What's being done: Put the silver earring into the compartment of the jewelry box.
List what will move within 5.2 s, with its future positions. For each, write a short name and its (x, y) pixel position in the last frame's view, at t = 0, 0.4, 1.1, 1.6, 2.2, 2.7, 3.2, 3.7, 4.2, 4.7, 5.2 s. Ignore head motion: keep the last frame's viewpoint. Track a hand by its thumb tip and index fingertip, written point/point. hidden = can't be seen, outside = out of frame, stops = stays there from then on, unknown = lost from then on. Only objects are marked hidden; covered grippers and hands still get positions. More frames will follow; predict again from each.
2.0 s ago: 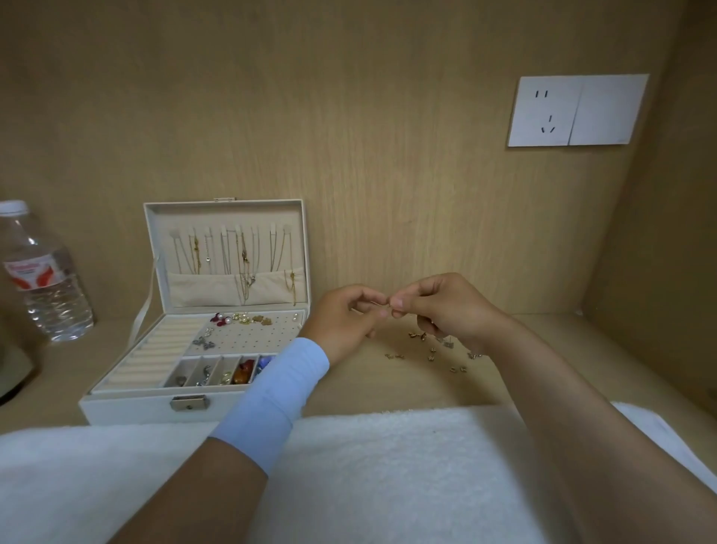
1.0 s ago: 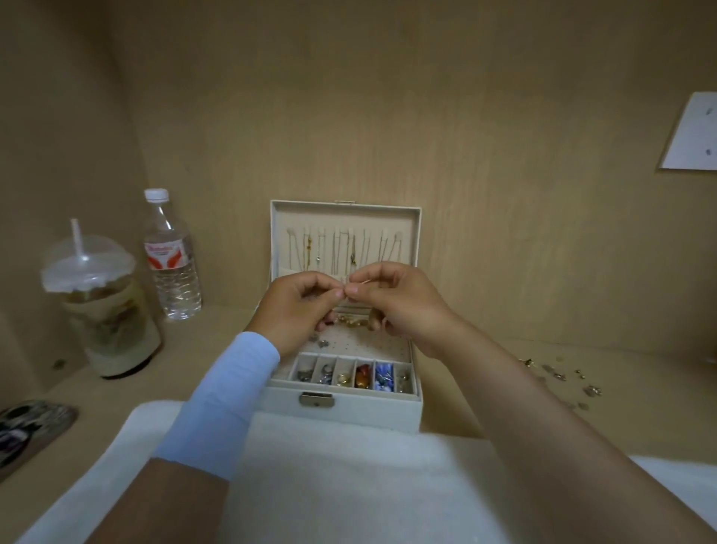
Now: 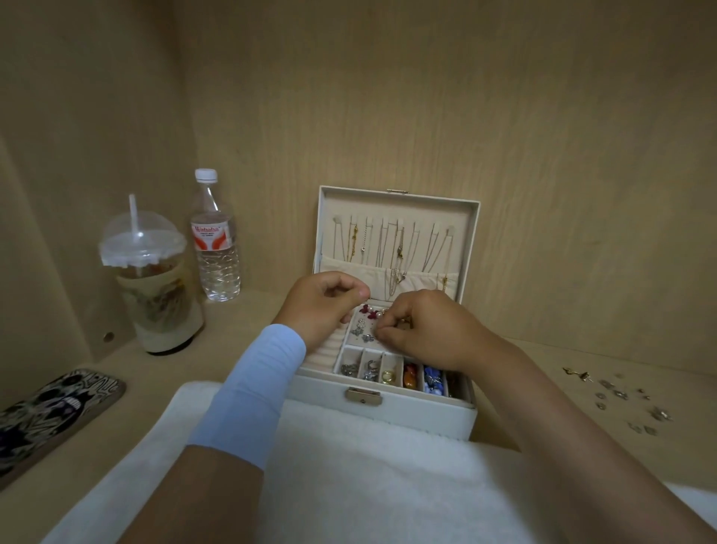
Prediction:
silver stud earring: (385, 290) (381, 292) (385, 332) (384, 335) (388, 339) stops
gold stud earring: (560, 395) (560, 395) (560, 395) (560, 395) (560, 395) (560, 395) (558, 394) (554, 329) (483, 278) (431, 264) (444, 270)
gold stud earring: (545, 391) (545, 391) (545, 391) (545, 391) (545, 391) (545, 391) (550, 391) (549, 328) (481, 276) (426, 264) (438, 271)
left hand: (367, 291)/(369, 293) (373, 286)/(378, 286) (382, 324)/(384, 329) (383, 332)/(387, 333) (426, 319)/(435, 320) (552, 379)/(562, 381) (551, 390)/(548, 393) (554, 328)/(557, 326) (482, 278)/(489, 272) (426, 260)/(430, 265) (433, 271)/(441, 270)
right hand: (376, 331)/(375, 335) (385, 304)/(384, 291) (391, 337)/(388, 334) (387, 336)/(385, 338) (469, 319)/(462, 320) (576, 388)/(572, 389) (565, 391)/(562, 391) (558, 330)/(553, 336) (488, 277)/(479, 279) (434, 265)/(432, 260) (445, 274)/(445, 267)

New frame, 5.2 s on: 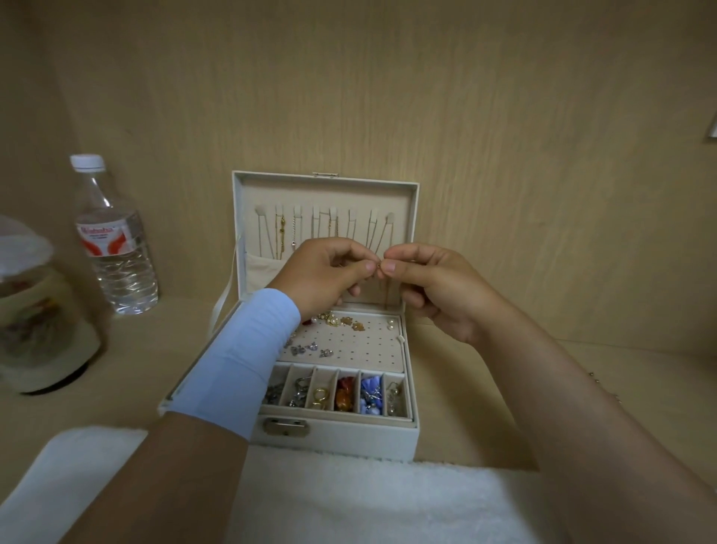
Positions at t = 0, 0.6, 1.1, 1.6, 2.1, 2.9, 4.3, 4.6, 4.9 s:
gold stud earring: (381, 265) (383, 276) (386, 333) (393, 339) stops
gold stud earring: (376, 265) (374, 274) (380, 278) (390, 266) (394, 262) (384, 338) hidden (391, 344) (391, 344)
left hand: (370, 266)/(379, 264) (367, 273)/(372, 273) (378, 276)/(375, 279) (386, 260)/(386, 266) (387, 260)/(397, 265) (380, 339)/(384, 327) (499, 335)/(497, 336) (523, 359)/(522, 351) (537, 361)/(529, 354)
right hand: (383, 269)/(383, 261) (388, 283)/(385, 278) (386, 334)/(395, 333) (393, 282)/(394, 274) (398, 262)/(398, 255) (390, 340)/(393, 334) (542, 331)/(524, 320) (549, 353)/(535, 341) (533, 363)/(526, 358)

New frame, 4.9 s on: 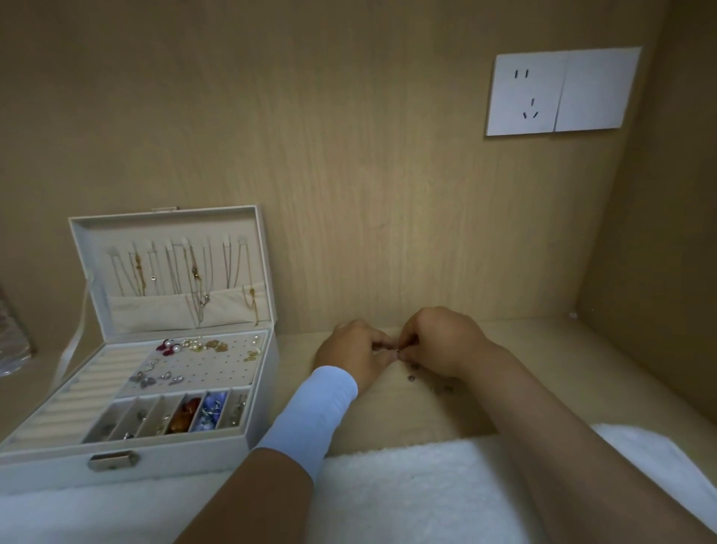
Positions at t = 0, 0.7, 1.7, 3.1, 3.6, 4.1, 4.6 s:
red and gold earring: (399, 350) (367, 314) (126, 310) (134, 364) (135, 364) (134, 363) (124, 324)
red and gold earring: (393, 349) (363, 316) (138, 317) hidden (136, 309) hidden hidden
left hand: (400, 349)/(398, 343) (360, 321)/(368, 318) (143, 316)/(152, 327) (136, 324)/(136, 322) (135, 306)/(140, 307) (115, 313)/(122, 311) (133, 315)/(140, 310)
right hand: (397, 351)/(395, 348) (361, 314)/(364, 319) (147, 313)/(147, 302) (162, 353)/(151, 358) (137, 317)/(135, 298) (154, 359)/(147, 357) (151, 320)/(150, 321)

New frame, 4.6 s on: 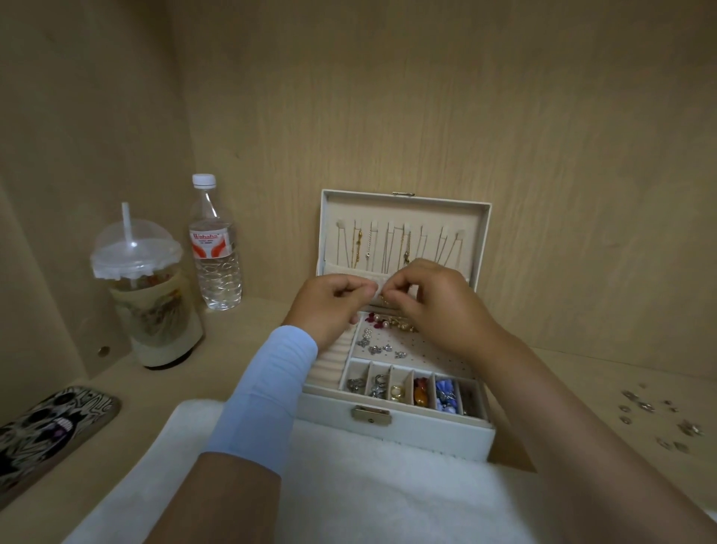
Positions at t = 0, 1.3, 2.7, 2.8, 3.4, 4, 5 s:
red and gold earring: (381, 293) (403, 269) (397, 280) (396, 280) (393, 278) (395, 281) (388, 292)
left hand: (373, 285)/(380, 283) (394, 264)/(401, 262) (393, 284)/(398, 290) (389, 285)/(396, 291) (382, 281)/(391, 272) (389, 287)/(397, 284) (386, 297)/(392, 298)
right hand: (387, 293)/(383, 294) (409, 269)/(405, 265) (401, 277)/(394, 274) (401, 278)/(396, 276) (400, 272)/(398, 274) (404, 279)/(400, 280) (395, 294)/(389, 288)

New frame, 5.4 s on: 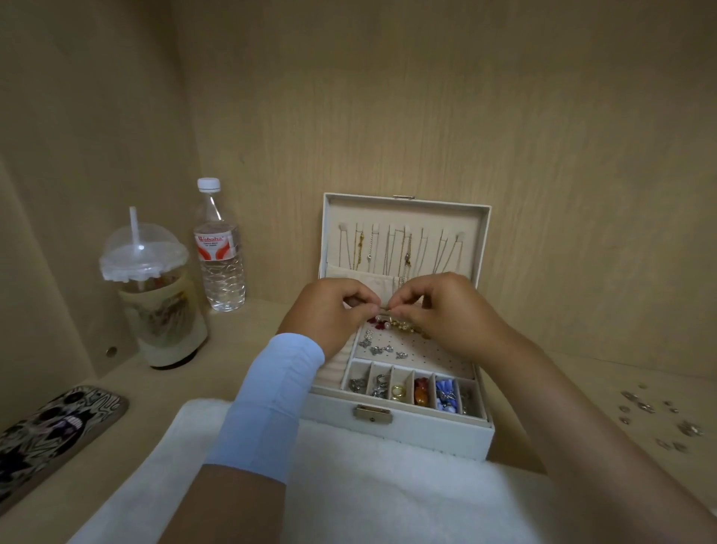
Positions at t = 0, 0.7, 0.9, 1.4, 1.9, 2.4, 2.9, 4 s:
red and gold earring: (385, 310) (378, 331) stops
red and gold earring: hidden hidden hidden (389, 287) (391, 285) (386, 331) (390, 339) (390, 339)
left hand: (377, 307)/(380, 303) (370, 289)/(368, 289) (376, 283)/(376, 287) (383, 285)/(390, 285) (383, 287)/(393, 291) (375, 326)/(391, 332) (378, 317)/(392, 320) (653, 429)/(637, 419)
right hand: (388, 311)/(387, 311) (378, 325)/(378, 330) (396, 296)/(388, 298) (393, 291)/(388, 279) (391, 292)/(391, 281) (384, 334)/(389, 333) (394, 316)/(389, 327) (634, 412)/(621, 403)

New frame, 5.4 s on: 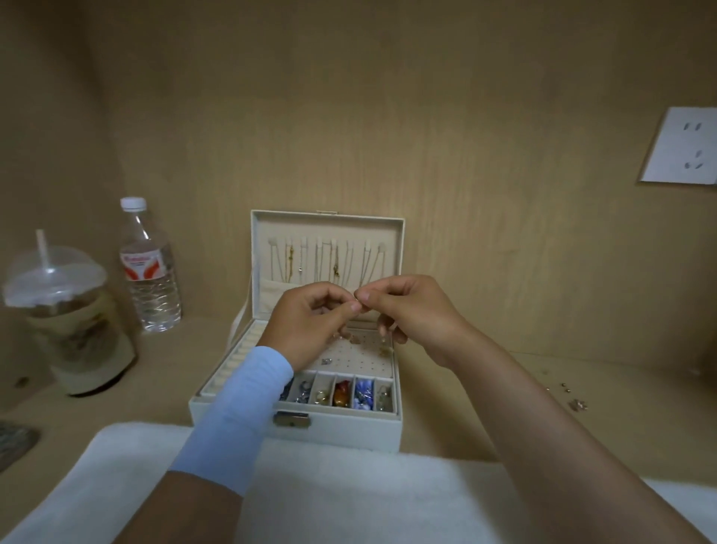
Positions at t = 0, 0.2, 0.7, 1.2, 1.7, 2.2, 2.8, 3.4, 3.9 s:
small silver earring: (357, 296) (342, 299) (334, 298) (323, 299) (330, 298) (360, 325) (365, 326) (371, 333) hidden
small silver earring: (355, 299) (340, 303) (332, 299) (320, 299) (327, 303) hidden hidden hidden (361, 293)
left hand: (356, 307)/(357, 308) (338, 308)/(341, 304) (326, 303)/(332, 303) (322, 305)/(325, 301) (324, 305)/(330, 299) (334, 304)/(334, 302) (336, 306)/(336, 303) (339, 306)/(339, 305) (357, 282)/(362, 286)
right hand: (360, 293)/(355, 296) (345, 300)/(340, 296) (338, 295)/(337, 293) (319, 306)/(323, 295) (331, 299)/(331, 295) (361, 322)/(361, 326) (370, 327)/(368, 328) (371, 330)/(371, 332) (357, 304)/(356, 289)

